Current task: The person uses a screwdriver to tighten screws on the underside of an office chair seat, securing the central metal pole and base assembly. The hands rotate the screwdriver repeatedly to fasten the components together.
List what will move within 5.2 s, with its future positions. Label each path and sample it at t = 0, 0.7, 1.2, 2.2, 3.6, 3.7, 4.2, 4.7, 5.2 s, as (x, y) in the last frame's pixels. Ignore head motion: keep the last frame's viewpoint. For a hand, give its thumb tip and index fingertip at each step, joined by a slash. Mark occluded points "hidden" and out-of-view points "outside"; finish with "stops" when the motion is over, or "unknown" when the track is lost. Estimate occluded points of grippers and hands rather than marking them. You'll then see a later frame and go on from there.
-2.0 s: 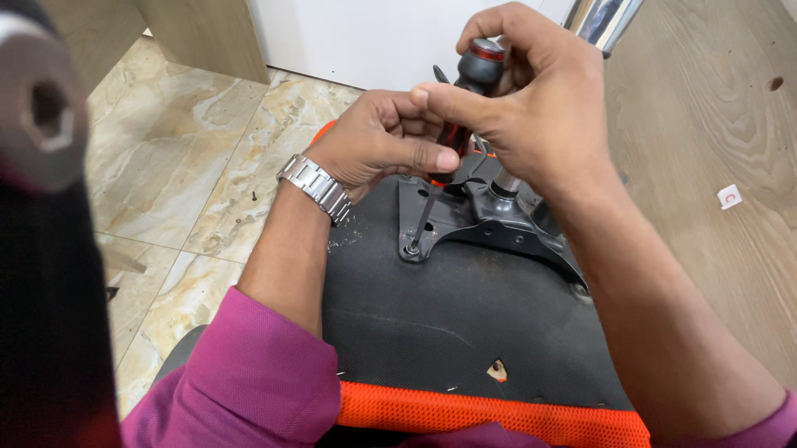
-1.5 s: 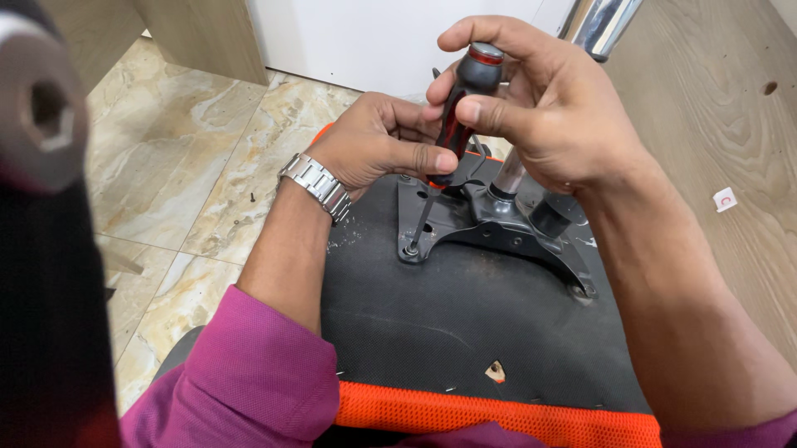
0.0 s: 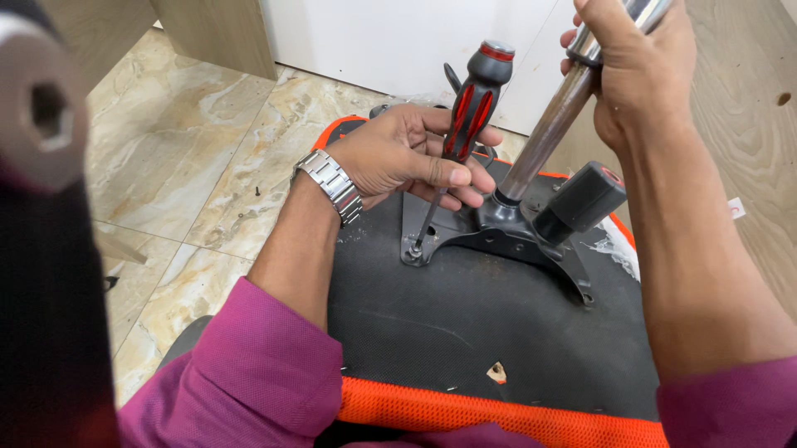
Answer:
red and black screwdriver: (462, 137) (466, 141) (494, 154) (478, 155) (477, 151) (488, 152) (472, 145) (479, 149) (452, 136)
left hand: (469, 178)/(496, 138) (460, 181)/(494, 134) (483, 207)/(506, 161) (466, 210)/(493, 155) (474, 160)/(487, 125) (476, 168)/(496, 134) (478, 164)/(499, 141) (476, 163)/(504, 140) (490, 118)/(460, 158)
right hand: outside (587, 7)/outside (585, 9)/outside (565, 37)/(599, 23) (561, 45)/(597, 30) (564, 45)/(597, 30) (561, 45)/(595, 30) (560, 43)/(591, 40) (560, 50)/(590, 47)

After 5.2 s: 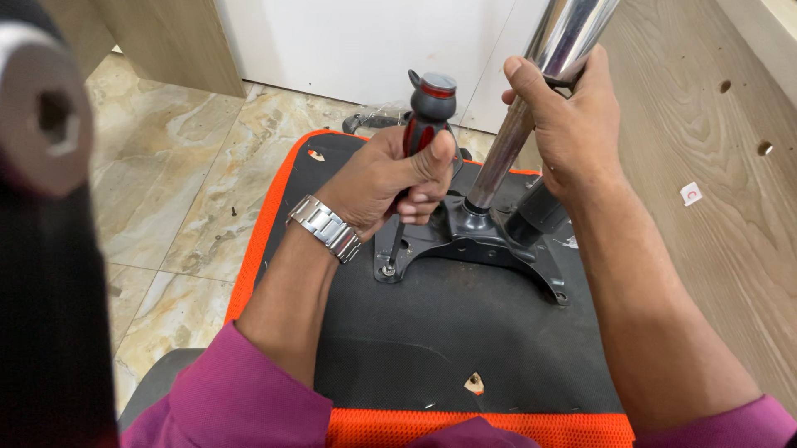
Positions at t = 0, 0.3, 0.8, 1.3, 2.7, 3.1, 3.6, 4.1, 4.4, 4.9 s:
red and black screwdriver: (415, 159) (436, 153) (443, 162) (469, 173) (452, 167) (442, 161) (444, 168) (447, 163) (438, 168) (433, 163)
left hand: (448, 141)/(427, 177) (458, 141)/(455, 155) (467, 168)/(469, 152) (458, 159)/(473, 188) (447, 178)/(449, 168) (442, 172)/(442, 168) (432, 180)/(438, 168) (442, 182)/(459, 169) (449, 190)/(441, 170) (443, 184)/(440, 160)
right hand: (513, 64)/(543, 57) (516, 66)/(543, 59) (517, 68)/(544, 56) (518, 67)/(544, 52) (483, 136)/(463, 70) (444, 128)/(454, 88) (444, 143)/(448, 94) (466, 137)/(449, 72) (444, 147)/(447, 87) (442, 132)/(439, 67)

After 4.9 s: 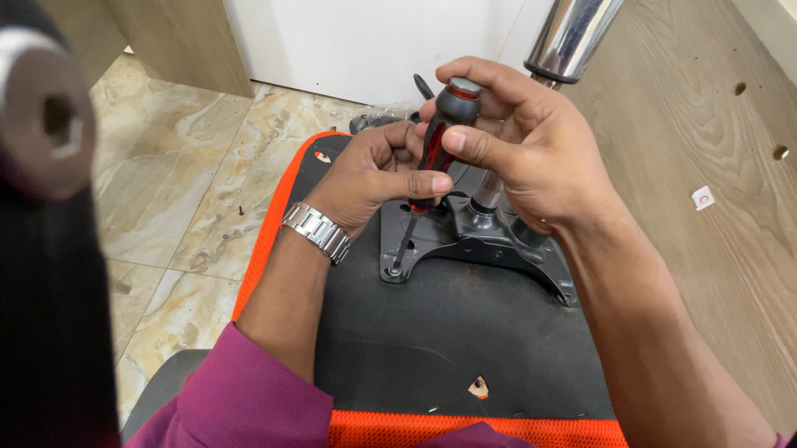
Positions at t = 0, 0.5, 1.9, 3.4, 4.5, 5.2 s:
red and black screwdriver: (433, 164) (440, 161) (447, 169) (445, 166) (454, 170) (443, 166)
left hand: (444, 186)/(441, 161) (442, 177)/(428, 168) (458, 186)/(447, 177) (447, 167)/(434, 172) (448, 180)/(449, 160) (444, 177)/(444, 152)
right hand: (441, 133)/(439, 68) (451, 132)/(451, 68) (462, 135)/(455, 64) (446, 123)/(449, 73) (465, 144)/(472, 87) (433, 136)/(451, 100)

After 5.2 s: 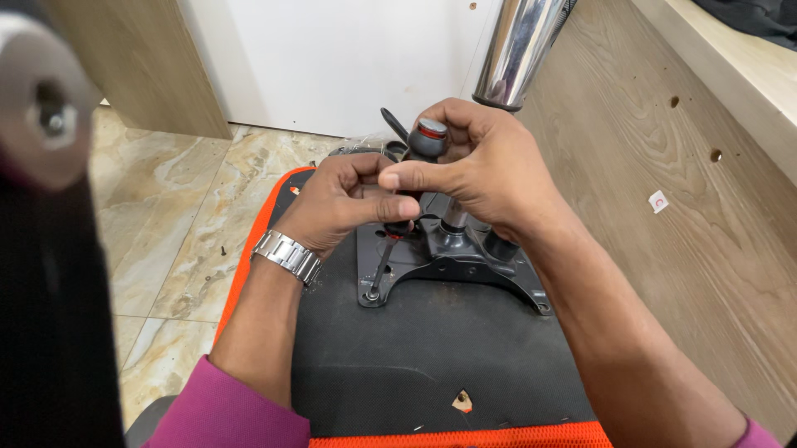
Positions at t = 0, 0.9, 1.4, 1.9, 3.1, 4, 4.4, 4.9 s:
left hand: (408, 209)/(407, 186) (415, 212)/(383, 210) (401, 195)/(418, 200) (409, 198)/(422, 206) (408, 209)/(415, 186) (410, 219)/(398, 202) (400, 218)/(405, 200) (403, 205)/(414, 209)
right hand: (393, 174)/(408, 141) (378, 162)/(412, 164) (410, 175)/(421, 148) (405, 168)/(400, 134) (385, 175)/(417, 139) (391, 179)/(403, 134) (402, 175)/(407, 130) (406, 175)/(383, 133)

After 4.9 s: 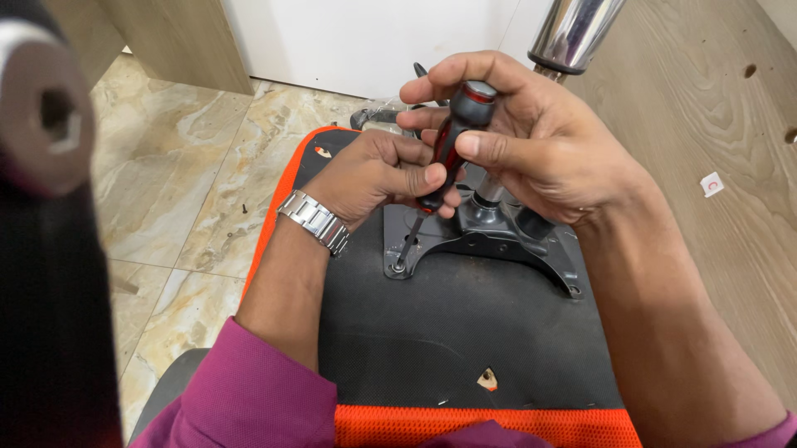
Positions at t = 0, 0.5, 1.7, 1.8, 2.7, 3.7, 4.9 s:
red and black screwdriver: (445, 165) (432, 156) (438, 154) (441, 156) (440, 164) (429, 154) (428, 157)
chair mounting plate with chrome pole: (489, 189) (489, 189) (489, 189) (489, 189) (489, 189) (491, 182) (502, 177)
left hand: (442, 169)/(451, 176) (448, 189)/(451, 153) (451, 163)/(450, 161) (445, 159)/(448, 163) (434, 177)/(436, 148) (437, 168)/(411, 155) (438, 172)/(417, 162)
right hand: (460, 132)/(435, 80) (404, 127)/(441, 92) (448, 127)/(436, 57) (443, 129)/(453, 69) (422, 131)/(453, 88) (483, 113)/(505, 121) (602, 81)/(583, 97)

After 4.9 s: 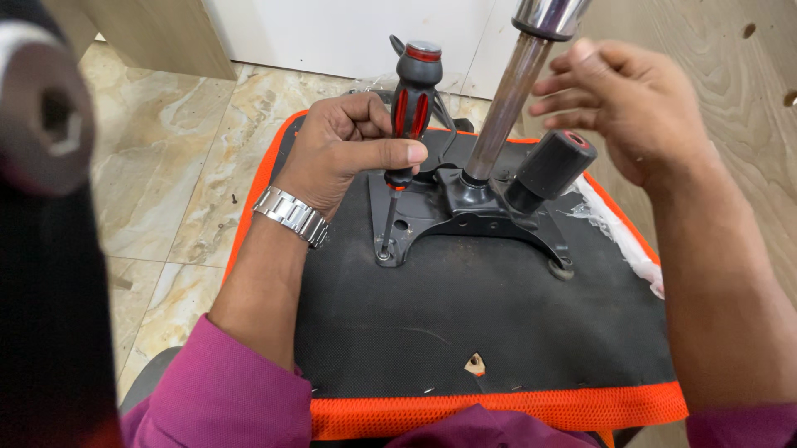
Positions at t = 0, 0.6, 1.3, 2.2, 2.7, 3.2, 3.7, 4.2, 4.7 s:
red and black screwdriver: (406, 134) (414, 137) (417, 134) (428, 141) (425, 142) (427, 143) (433, 144) (413, 142) (425, 143)
left hand: (417, 151)/(395, 140) (422, 157)/(398, 145) (424, 155)/(400, 141) (435, 162)/(407, 149) (433, 165)/(405, 150) (433, 164)/(409, 152) (438, 165)/(412, 152) (417, 167)/(415, 144) (428, 166)/(407, 154)
right hand: (590, 42)/(571, 62) (576, 99)/(559, 120) (571, 118)/(560, 126) (562, 279)/(569, 234) (579, 285)/(569, 241) (567, 282)/(569, 244) (567, 284)/(569, 245) (572, 282)/(581, 235) (572, 283)/(576, 235)

